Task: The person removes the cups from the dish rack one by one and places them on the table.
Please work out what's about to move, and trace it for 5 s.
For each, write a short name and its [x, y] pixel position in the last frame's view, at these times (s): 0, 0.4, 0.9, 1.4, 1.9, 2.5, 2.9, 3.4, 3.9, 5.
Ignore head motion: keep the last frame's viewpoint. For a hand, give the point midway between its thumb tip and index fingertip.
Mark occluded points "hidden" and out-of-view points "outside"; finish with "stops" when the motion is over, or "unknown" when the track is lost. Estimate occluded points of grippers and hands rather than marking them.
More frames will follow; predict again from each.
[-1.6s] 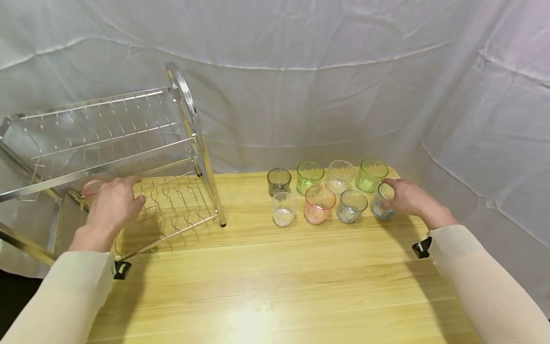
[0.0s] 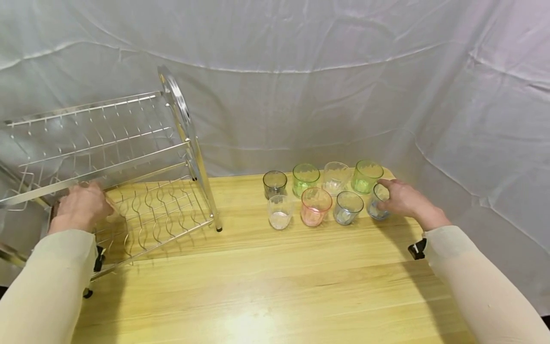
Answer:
small translucent pink cup: hidden hidden hidden hidden hidden [167, 221] [193, 228] [224, 233] [247, 240] [273, 242]
right hand: [378, 192] [379, 192] [380, 192] [380, 192] [381, 187] [372, 183] [355, 190] [322, 207] [287, 228] [280, 236]

